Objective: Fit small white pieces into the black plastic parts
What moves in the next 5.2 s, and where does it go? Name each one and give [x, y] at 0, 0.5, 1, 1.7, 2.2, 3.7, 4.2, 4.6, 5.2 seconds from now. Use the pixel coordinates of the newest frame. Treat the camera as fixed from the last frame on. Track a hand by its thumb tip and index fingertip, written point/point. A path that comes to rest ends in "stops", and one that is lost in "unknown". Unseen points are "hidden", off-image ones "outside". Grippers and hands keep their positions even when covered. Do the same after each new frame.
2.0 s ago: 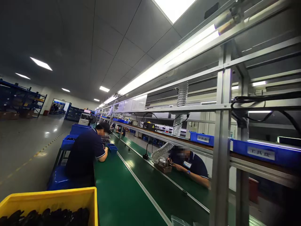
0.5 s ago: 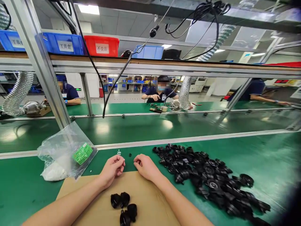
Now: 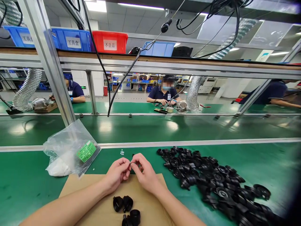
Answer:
black plastic part: [127, 203] [127, 203] [127, 203] [127, 202] [129, 209] [126, 168] [128, 164] [130, 164] [129, 166]
left hand: [131, 162]/[129, 167] [131, 163]/[129, 167] [130, 163]/[126, 167] [131, 209]/[138, 200] [134, 224]/[137, 213] [128, 174]/[127, 165] [128, 170]/[127, 162] [130, 165]/[129, 162] [128, 168]/[130, 168]
right hand: [133, 163]/[133, 166] [132, 163]/[132, 166] [132, 166]/[126, 165] [137, 161]/[136, 163] [136, 161]/[133, 162] [132, 169]/[132, 177] [132, 166]/[131, 164] [132, 166]/[130, 167] [132, 169]/[132, 173]

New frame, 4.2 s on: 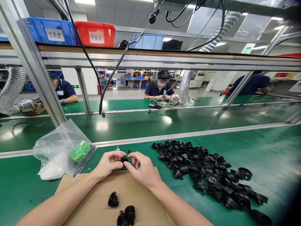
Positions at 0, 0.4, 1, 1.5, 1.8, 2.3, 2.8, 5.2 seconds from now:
left hand: [123, 166]/[122, 159] [125, 161]/[125, 158] [124, 164]/[126, 163] [113, 154]/[116, 148] [113, 154]/[117, 150] [114, 152]/[116, 151] [116, 150]/[116, 153] unknown
right hand: [128, 162]/[127, 160] [128, 161]/[126, 162] [128, 164]/[128, 168] [149, 153]/[146, 148] [134, 158]/[129, 152] [133, 159]/[130, 158] [134, 161]/[132, 164] unknown

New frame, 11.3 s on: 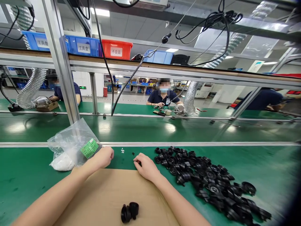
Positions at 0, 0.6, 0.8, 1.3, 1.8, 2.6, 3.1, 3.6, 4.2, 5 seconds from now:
black plastic part: [134, 210] [134, 210] [134, 210] [134, 210] [134, 210] [137, 212] [128, 162] [128, 159] [129, 160] [131, 157]
left hand: [111, 161]/[112, 160] [132, 159]/[128, 158] [132, 160]/[129, 158] [132, 160]/[128, 157] [130, 159]/[125, 156] [137, 224]/[133, 209] [132, 168]/[132, 163] [131, 164]/[131, 157] [130, 165]/[131, 159] [131, 162]/[131, 155]
right hand: [137, 162]/[134, 162] [133, 159]/[133, 162] [133, 159]/[132, 161] [133, 160]/[130, 162] [132, 161]/[127, 159] [137, 156]/[136, 158] [136, 158]/[134, 159] [132, 160]/[130, 162] [133, 161]/[130, 164] [132, 159]/[130, 160]

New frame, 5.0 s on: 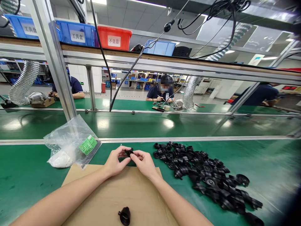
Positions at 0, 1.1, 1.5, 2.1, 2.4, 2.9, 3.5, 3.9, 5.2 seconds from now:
black plastic part: [130, 153] [147, 152] [152, 147] stops
left hand: [130, 158]/[131, 151] [120, 151]/[122, 146] [117, 150]/[120, 147] [117, 148]/[120, 146] [117, 148]/[119, 149] [118, 149]/[118, 151] [132, 154]/[129, 161] [127, 160]/[129, 163] [132, 158]/[131, 161]
right hand: [131, 154]/[129, 156] [148, 152]/[147, 152] [137, 156]/[133, 150] [136, 158]/[134, 158] [137, 159]/[136, 160] [137, 157]/[136, 159] [133, 155]/[132, 158] [137, 148]/[138, 150] [137, 155]/[135, 157]

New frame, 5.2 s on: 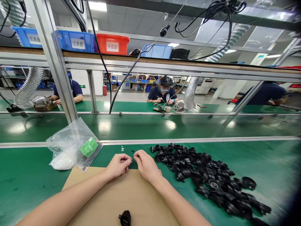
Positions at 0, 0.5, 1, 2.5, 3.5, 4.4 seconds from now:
left hand: [133, 160]/[132, 163] [127, 160]/[129, 161] [124, 157]/[126, 157] [129, 157]/[129, 160] [131, 155]/[126, 160] [134, 159]/[130, 162]
right hand: [137, 157]/[135, 160] [140, 154]/[139, 156] [132, 157]/[131, 158] [134, 152]/[133, 154] [132, 158]/[127, 158] [134, 161]/[128, 161]

